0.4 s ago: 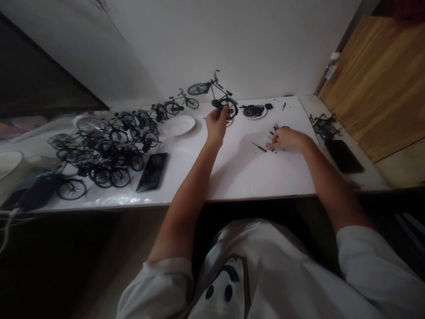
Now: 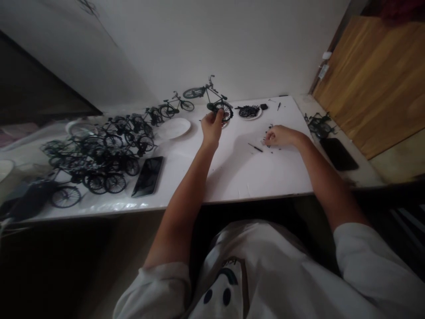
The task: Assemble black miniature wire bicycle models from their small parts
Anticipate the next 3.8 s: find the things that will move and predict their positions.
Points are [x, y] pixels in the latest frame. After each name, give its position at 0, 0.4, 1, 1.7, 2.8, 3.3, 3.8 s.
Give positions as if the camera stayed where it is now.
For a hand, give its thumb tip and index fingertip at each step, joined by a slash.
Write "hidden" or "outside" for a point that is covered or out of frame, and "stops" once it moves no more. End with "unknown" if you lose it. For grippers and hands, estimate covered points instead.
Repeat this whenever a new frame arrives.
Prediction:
black miniature bicycle model: [210, 99] [208, 99] [208, 98] [194, 94] [187, 95] stops
left hand: [225, 105]/[224, 115] [223, 104]/[222, 113] [222, 104]/[223, 113] [208, 98]/[211, 107] [202, 97]/[204, 109] [207, 99]/[207, 111] [206, 99]/[207, 112]
right hand: [261, 146]/[268, 145] [267, 119]/[273, 119] [264, 144]/[264, 140] [259, 149]/[261, 148] [270, 140]/[267, 133] [269, 137]/[271, 138] [269, 134]/[272, 134]

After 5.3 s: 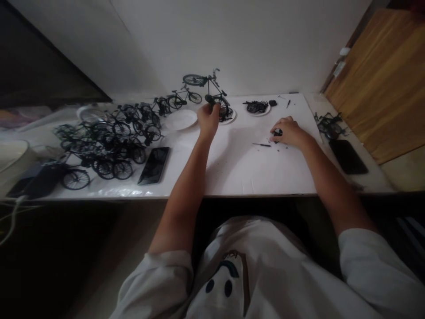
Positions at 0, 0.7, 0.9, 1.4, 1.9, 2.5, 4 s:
black miniature bicycle model: [209, 91] [209, 93] [210, 94] [214, 93] [216, 94] [225, 101] [240, 109]
left hand: [220, 101]/[217, 111] [219, 103]/[215, 113] [220, 104]/[216, 113] [222, 106]/[219, 115] [227, 107]/[221, 115] [235, 110]/[234, 117] [250, 117]/[248, 122]
right hand: [269, 140]/[270, 135] [273, 144]/[276, 139] [272, 143]/[276, 141] [271, 140]/[273, 140] [272, 124]/[276, 124] [263, 125]/[262, 120] [259, 128]/[255, 129]

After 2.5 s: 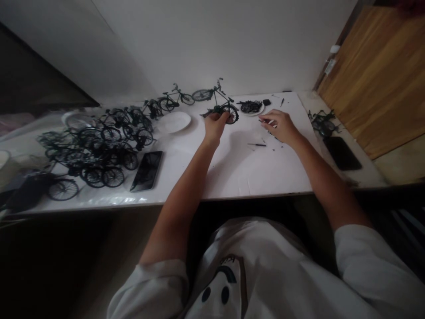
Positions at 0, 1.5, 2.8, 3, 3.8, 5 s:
black miniature bicycle model: [218, 102] [234, 109] [232, 106] [232, 105] [232, 106] [228, 110]
left hand: [229, 111]/[227, 118] [244, 117]/[243, 122] [241, 116]/[241, 120] [240, 115]/[240, 119] [243, 116]/[241, 122] [246, 121]/[242, 122]
right hand: [257, 125]/[256, 120] [254, 128]/[249, 129] [253, 127]/[254, 123] [253, 127]/[254, 126] [251, 128]/[255, 127] [255, 153]/[255, 152]

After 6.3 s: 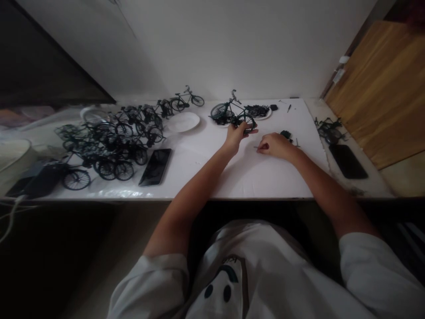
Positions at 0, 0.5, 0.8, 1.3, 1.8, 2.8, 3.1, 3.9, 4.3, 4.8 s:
left hand: [251, 120]/[247, 125] [255, 125]/[252, 126] [257, 128]/[253, 126] [252, 124]/[246, 122] [255, 125]/[247, 121] [258, 126]/[251, 124] [257, 127]/[250, 124] [259, 129]/[252, 127] [260, 127]/[252, 126] [256, 130]/[252, 126]
right hand: [259, 152]/[260, 153] [259, 153]/[258, 153] [259, 152]/[258, 152] [260, 143]/[260, 143] [258, 132]/[261, 137] [258, 133]/[259, 139] [255, 135]/[259, 138] [258, 139]/[255, 138] stops

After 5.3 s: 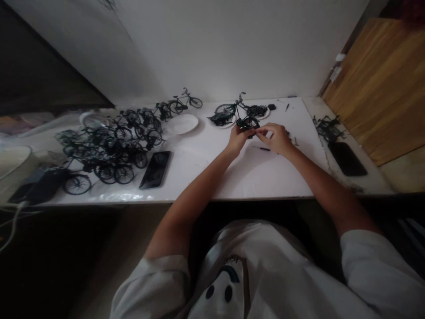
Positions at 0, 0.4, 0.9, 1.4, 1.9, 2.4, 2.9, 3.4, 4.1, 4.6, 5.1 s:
left hand: [255, 130]/[251, 127] [256, 129]/[252, 127] [263, 133]/[256, 129] [261, 131]/[255, 127] [258, 132]/[254, 127] [262, 130]/[256, 127] [262, 130]/[255, 128] [258, 132]/[255, 130] [258, 130]/[255, 129] [259, 129]/[255, 130] [256, 125]/[253, 125]
right hand: [255, 134]/[255, 134] [257, 132]/[256, 132] [258, 132]/[257, 132] [259, 130]/[257, 129] [261, 130]/[258, 129] [262, 129]/[260, 129] [260, 130]/[259, 129] [260, 131]/[260, 130] [260, 130]/[262, 129] [259, 129]/[261, 128] [269, 143]/[268, 142]

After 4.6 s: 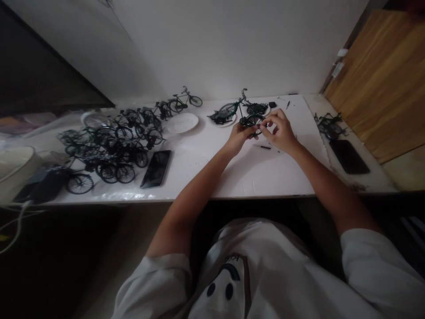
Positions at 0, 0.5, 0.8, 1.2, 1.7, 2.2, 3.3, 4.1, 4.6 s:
right hand: [259, 127]/[261, 126] [270, 141]/[269, 141] [271, 144]/[269, 144] [269, 144]/[269, 145] [268, 134]/[266, 137] [263, 130]/[264, 132] [261, 124]/[260, 127] stops

